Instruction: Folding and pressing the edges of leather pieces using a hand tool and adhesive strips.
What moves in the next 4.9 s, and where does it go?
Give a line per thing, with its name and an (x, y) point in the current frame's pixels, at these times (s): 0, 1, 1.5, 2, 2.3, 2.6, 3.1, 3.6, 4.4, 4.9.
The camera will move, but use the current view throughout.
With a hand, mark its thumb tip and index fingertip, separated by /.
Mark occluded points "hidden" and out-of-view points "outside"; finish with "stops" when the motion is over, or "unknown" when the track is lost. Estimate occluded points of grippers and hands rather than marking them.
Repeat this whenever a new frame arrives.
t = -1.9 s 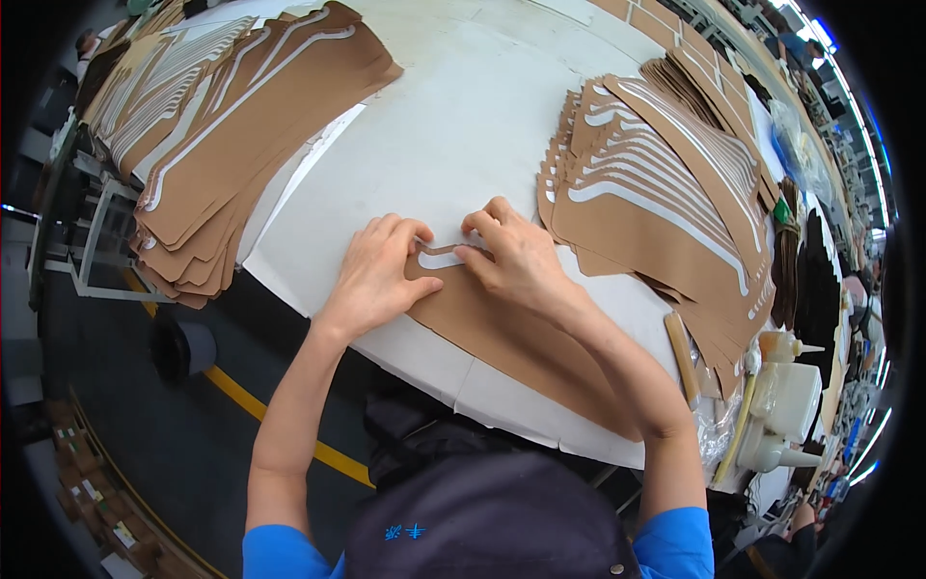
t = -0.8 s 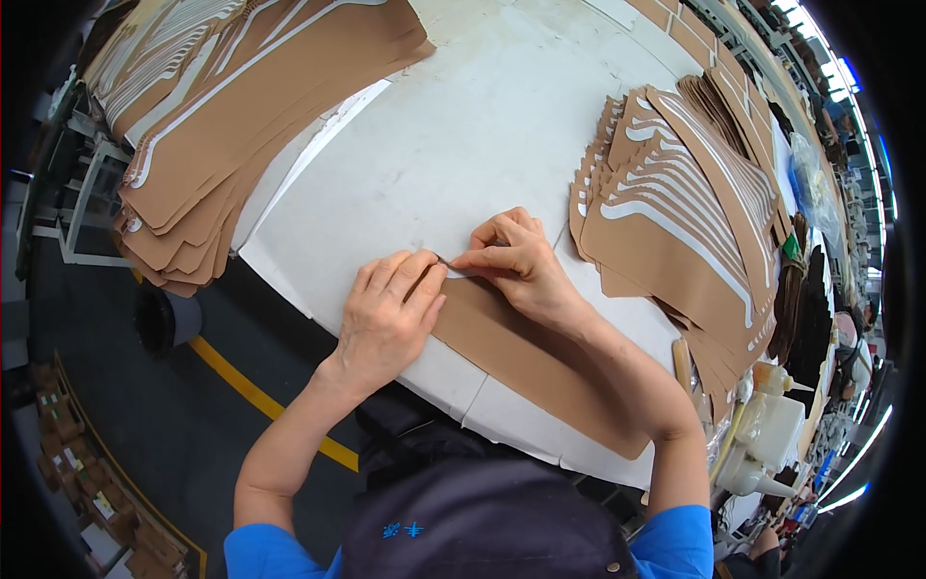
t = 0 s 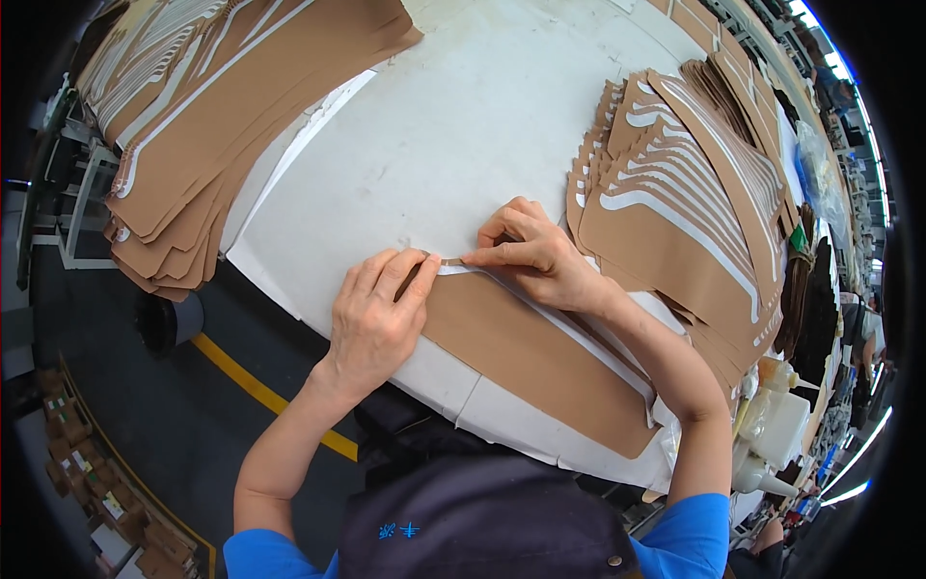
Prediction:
tan leather piece with white tape strip: (535, 352) (518, 342) (504, 336) (487, 347) (487, 351) (485, 351) (489, 353) (486, 352) (478, 349) (473, 344)
flat wooden folding tool with grey taped end: hidden (684, 368) (659, 383) (643, 410) (640, 419) (641, 415) (644, 400) (642, 377) (638, 349) (628, 330)
left hand: (416, 290)/(435, 257) (363, 236)/(367, 230) (578, 390)/(598, 367) (549, 412)/(572, 392) (552, 416)/(576, 394) (548, 417)/(576, 398) (548, 417)/(576, 395) (546, 418)/(571, 392) (540, 414)/(555, 378) (525, 400)/(540, 365)
right hand: (502, 269)/(465, 263) (671, 374)/(689, 351) (641, 391)/(648, 356) (615, 427)/(609, 402) (604, 441)/(605, 411) (603, 436)/(606, 406) (607, 426)/(606, 402) (607, 415)/(605, 397) (602, 394)/(596, 380) (590, 375)/(584, 364)

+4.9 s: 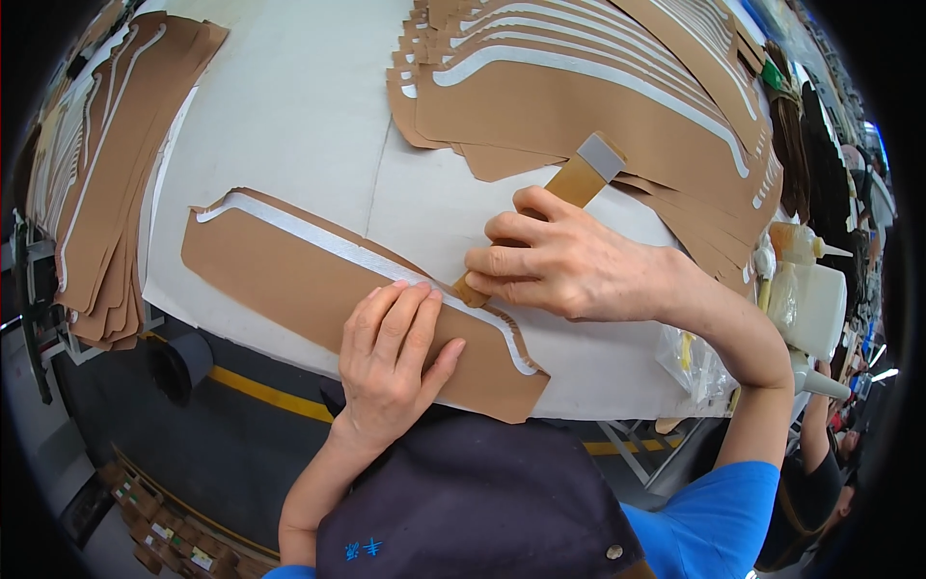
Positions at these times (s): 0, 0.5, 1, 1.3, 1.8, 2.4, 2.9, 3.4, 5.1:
tan leather piece with white tape strip: (354, 297) (345, 296) (338, 295) (329, 293) (311, 284) (316, 319) (311, 317) (306, 316) (384, 333)
flat wooden folding tool with grey taped end: (540, 221) (492, 194) (419, 159) (377, 142) (317, 121) (318, 152) (298, 144) (279, 142) (660, 284)
left hand: (448, 342)/(440, 298) (410, 319)/(396, 277) (358, 289)/(339, 250) (334, 276)/(307, 236) (307, 255)/(262, 214) (331, 296)/(288, 250) (325, 295)/(283, 254) (325, 296)/(281, 259) (303, 267)/(302, 230)
right hand: (512, 294)/(496, 282) (470, 270)/(445, 258) (409, 232)/(380, 227) (380, 209)/(343, 209) (327, 180)/(295, 188) (339, 214)/(301, 216) (317, 206)/(288, 213) (304, 209)/(281, 217) (635, 279)/(637, 241)

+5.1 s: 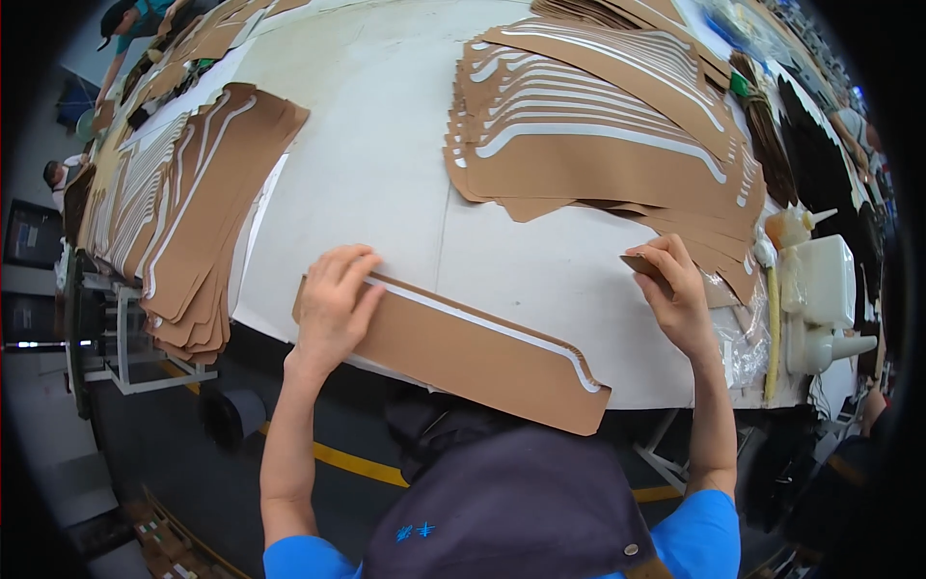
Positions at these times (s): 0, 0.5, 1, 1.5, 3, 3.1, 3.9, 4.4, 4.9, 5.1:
tan leather piece with white tape strip: (449, 347) (449, 343) (455, 346) (407, 244) (223, 195) stops
tan leather piece with white tape strip: (629, 81) (629, 81) (629, 81) (629, 81) (770, 120) (823, 166) (472, 314) (449, 321) stops
flat wooden folding tool with grey taped end: (658, 275) (323, 257) (602, 339) (691, 308) (685, 315) stops
left hand: (383, 297)/(383, 267) (356, 289)/(343, 263) (349, 281)/(343, 253) (264, 224)/(267, 227) (575, 73)/(555, 60) (558, 68)/(532, 53) (369, 290)/(376, 283) (557, 309)/(570, 277) (566, 320)/(572, 314) (568, 318)/(573, 314)
right hand: (641, 280)/(635, 248) (303, 230)/(295, 245) (623, 355)/(586, 354) (672, 306)/(678, 294) (854, 171)/(853, 172) unknown

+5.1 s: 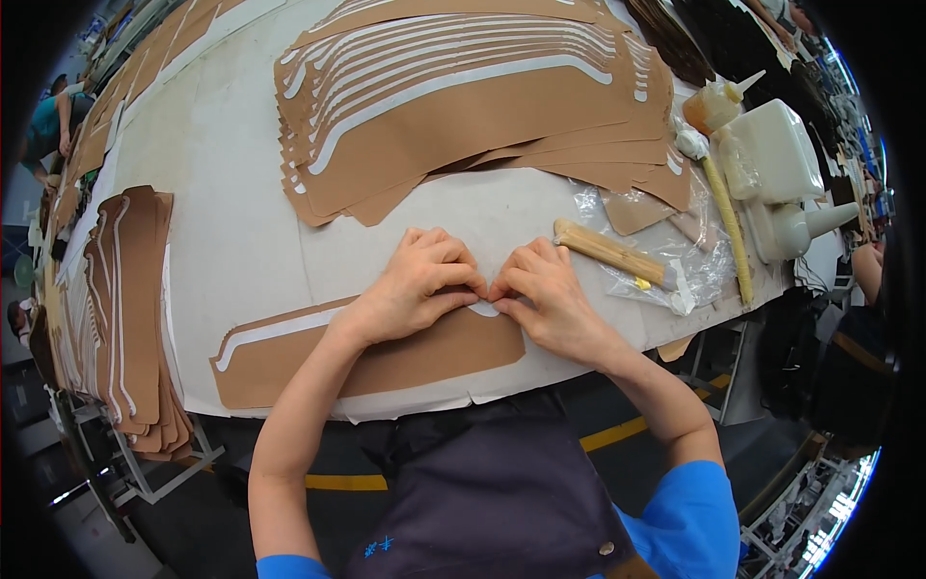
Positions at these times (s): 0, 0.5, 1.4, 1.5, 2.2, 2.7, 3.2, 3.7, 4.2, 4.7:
tan leather piece with white tape strip: (366, 347) (371, 353) (354, 351) (352, 346) (347, 352) (342, 362) stops
left hand: (471, 302)/(475, 295) (461, 305)/(476, 302) (445, 324)/(462, 296) (440, 335)/(455, 309) (291, 368)/(278, 364) (295, 369)/(278, 363) (291, 372)/(267, 356) stops
right hand: (499, 305)/(500, 300) (513, 323)/(503, 312) (514, 330)/(486, 297) (519, 326)/(491, 296) (357, 295)/(352, 286) (282, 332)/(286, 324) (290, 334)/(280, 338) (307, 328)/(277, 350) (307, 317)/(283, 332) (311, 324)/(275, 347)

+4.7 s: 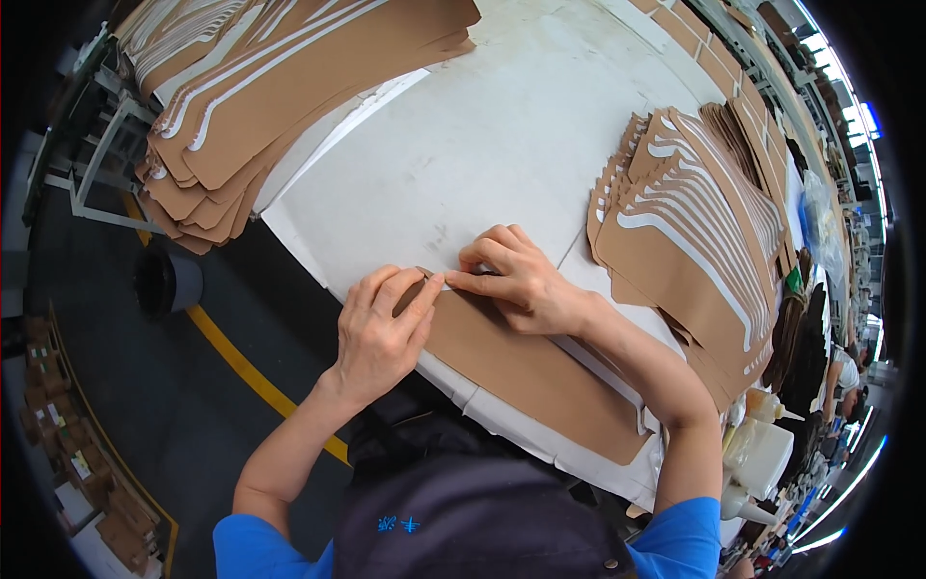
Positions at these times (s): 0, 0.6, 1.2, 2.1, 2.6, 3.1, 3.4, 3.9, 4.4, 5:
tan leather piece with white tape strip: (532, 369) (524, 360) (494, 326) (480, 338) (474, 337) (473, 340) (473, 339) (475, 339) (476, 339) (467, 337)
flat wooden folding tool with grey taped end: hidden hidden (675, 420) (635, 405) (635, 402) (639, 386) (638, 381) (639, 367) (633, 351) (621, 332)
left hand: (423, 308)/(439, 275) (402, 267)/(403, 256) (554, 378)/(569, 360) (538, 398)/(566, 386) (534, 403)/(564, 390) (535, 407)/(562, 388) (534, 408)/(561, 389) (535, 407)/(553, 382) (533, 405)/(546, 373) (518, 388)/(526, 358)
right hand: (490, 296)/(449, 281) (663, 364)/(664, 343) (667, 431)/(683, 412) (597, 424)/(592, 396) (596, 425)/(593, 394) (597, 413)/(594, 389) (598, 411)/(594, 389) (597, 402)/(593, 382) (592, 390)/(584, 371) (582, 375)/(570, 360)

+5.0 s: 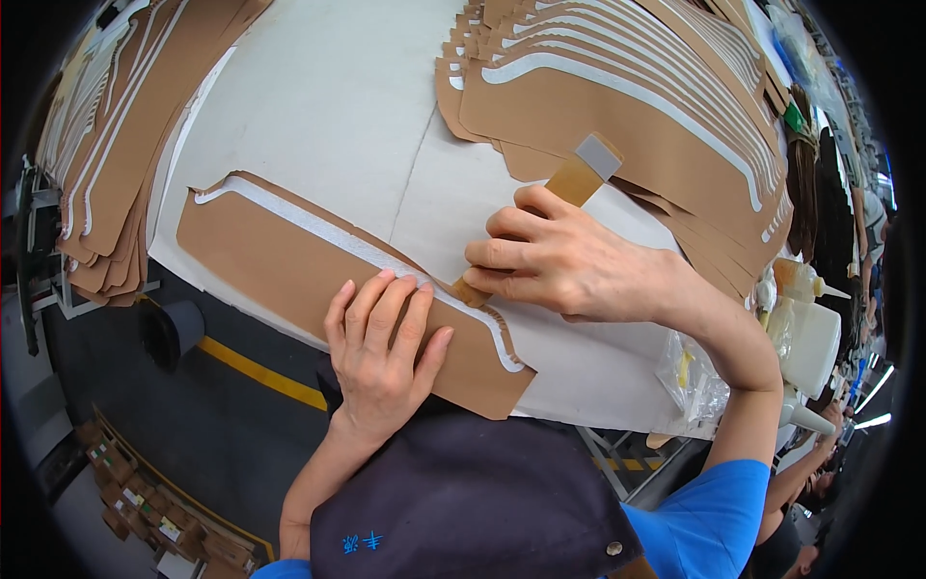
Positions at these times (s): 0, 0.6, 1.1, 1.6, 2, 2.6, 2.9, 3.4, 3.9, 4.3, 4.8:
tan leather piece with white tape strip: (347, 289) (331, 287) (311, 281) (285, 278) (269, 273) (282, 300) (277, 299) (278, 295) (285, 311) (306, 328) (261, 157)
flat wooden folding tool with grey taped end: (538, 221) (490, 191) (438, 156) (389, 128) (354, 108) (371, 133) (357, 128) (326, 124) (328, 102) (621, 207) (678, 273)
left hand: (437, 328)/(426, 291) (393, 302)/(380, 270) (344, 272)/(328, 238) (309, 248)/(280, 212) (290, 227)/(256, 195) (298, 261)/(272, 231) (292, 262)/(264, 232) (295, 262)/(266, 233) (286, 258)/(263, 230) (294, 267)/(275, 220) (174, 176)/(176, 171)
right hand: (508, 293)/(484, 279) (451, 261)/(426, 248) (407, 218)/(368, 215) (365, 184)/(315, 190) (323, 158)/(282, 173) (332, 191)/(291, 196) (326, 183)/(284, 194) (300, 178)/(271, 197) (276, 154)/(239, 158) (588, 219)/(568, 179) (673, 286)/(689, 256)

